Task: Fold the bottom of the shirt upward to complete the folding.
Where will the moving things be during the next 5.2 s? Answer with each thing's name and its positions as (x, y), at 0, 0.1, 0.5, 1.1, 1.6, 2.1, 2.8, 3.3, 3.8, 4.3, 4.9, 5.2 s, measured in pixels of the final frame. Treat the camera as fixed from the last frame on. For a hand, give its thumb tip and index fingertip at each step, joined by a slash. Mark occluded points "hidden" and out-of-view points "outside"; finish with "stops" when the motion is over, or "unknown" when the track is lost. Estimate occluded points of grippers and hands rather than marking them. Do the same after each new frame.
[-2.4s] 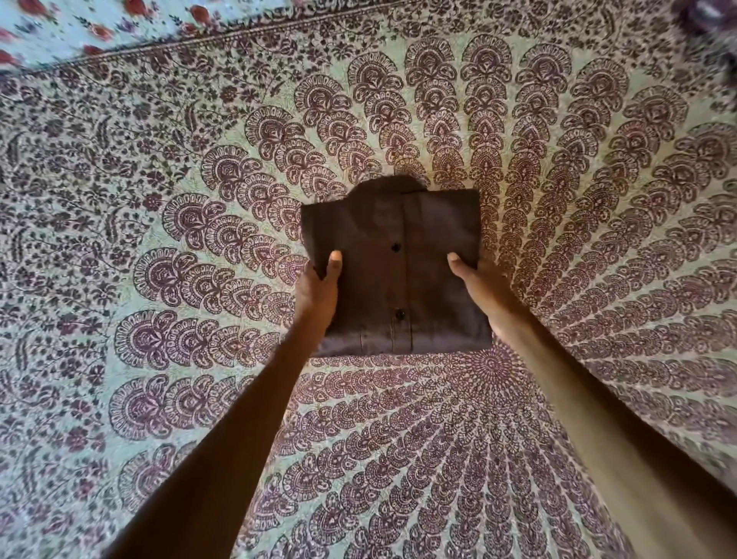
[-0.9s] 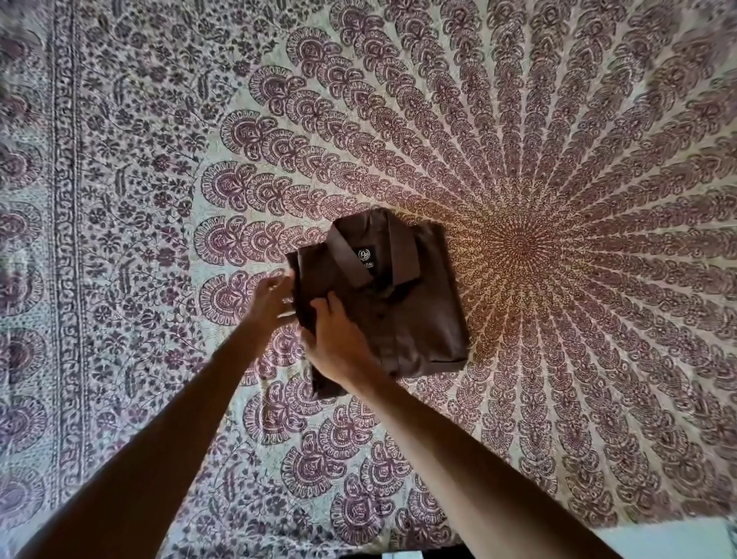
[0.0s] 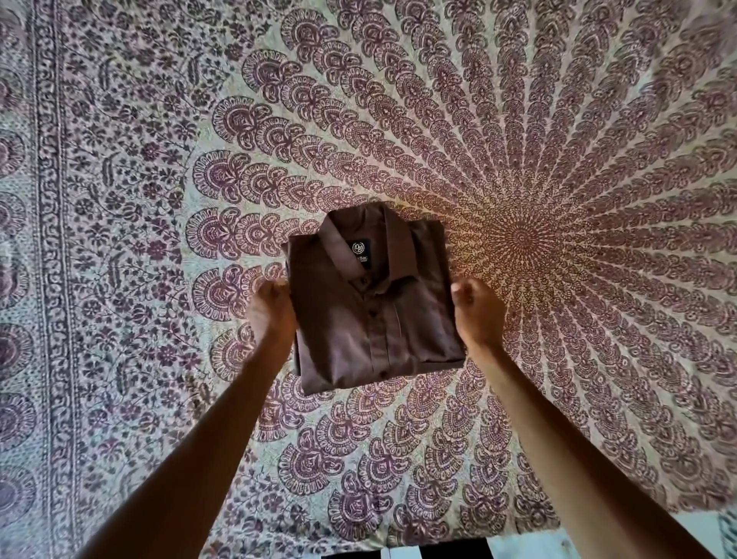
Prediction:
left hand: (277, 282)/(285, 292) (284, 296)/(291, 304) (291, 318)/(295, 314) (285, 294)/(295, 304) (294, 265)/(281, 276) (294, 254)/(297, 257) (291, 239)/(286, 243) (290, 261)/(295, 261) (293, 254)/(296, 254) (295, 247)/(294, 256) (265, 232)/(274, 243) (293, 309)/(300, 321)
right hand: (458, 285)/(454, 285) (457, 303)/(447, 295) (434, 322)/(422, 316) (440, 274)/(436, 268) (445, 261)/(449, 261) (429, 245)/(434, 247) (442, 225)/(439, 241) (437, 235)/(439, 249) (421, 245)/(417, 236) (430, 236)/(431, 233) (442, 225)/(443, 227) (449, 290)/(443, 290)

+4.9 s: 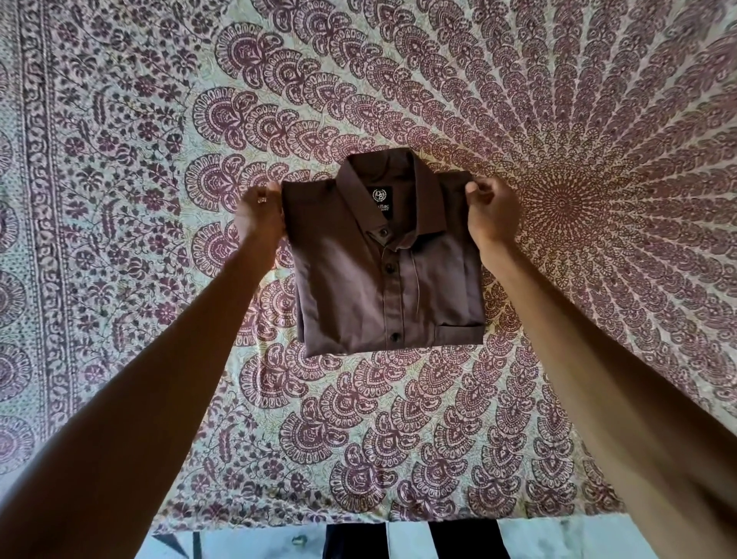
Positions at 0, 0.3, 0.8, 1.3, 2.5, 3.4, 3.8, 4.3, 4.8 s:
left hand: (272, 183)/(282, 196) (300, 270)/(308, 284) (281, 285)/(296, 291) (295, 304)/(302, 309) (294, 334)/(298, 336) (287, 299)/(291, 305) (284, 186)/(285, 193) (277, 189)/(269, 191) (340, 225)/(310, 193)
right hand: (473, 184)/(473, 187) (475, 258)/(468, 258) (484, 263)/(475, 271) (479, 287)/(484, 287) (477, 321)/(483, 313) (489, 293)/(486, 291) (477, 177)/(473, 187) (473, 183)/(479, 183) (437, 219)/(452, 186)

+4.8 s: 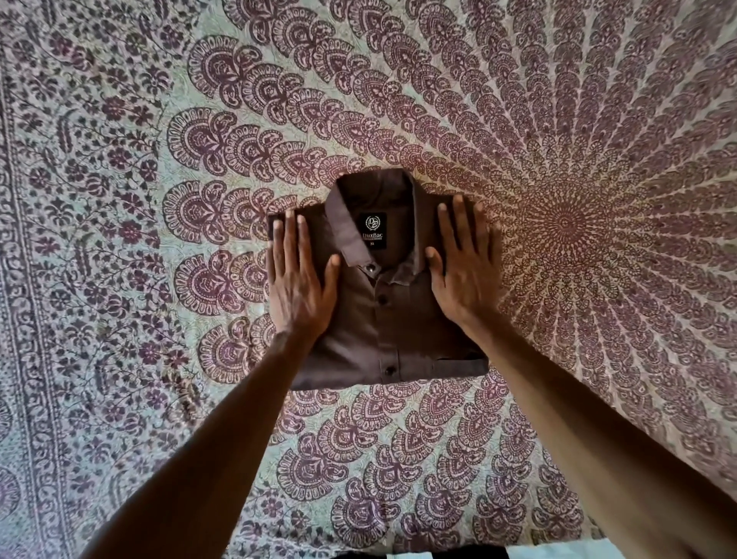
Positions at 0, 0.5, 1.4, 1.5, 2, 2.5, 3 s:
brown folded shirt: (381, 286) (381, 286) (382, 305) (371, 326) (135, 522) (57, 517) (62, 516)
left hand: (331, 255)/(298, 221) (376, 320)/(338, 280) (309, 292)/(291, 289) (291, 310)/(278, 301) (39, 530)/(38, 503) outside (6, 500)/outside
right hand: (434, 245)/(449, 209) (418, 312)/(450, 271) (441, 279)/(450, 274) (430, 301)/(444, 296) (187, 519)/(219, 487) (118, 501)/(153, 474) (96, 487)/(128, 432)

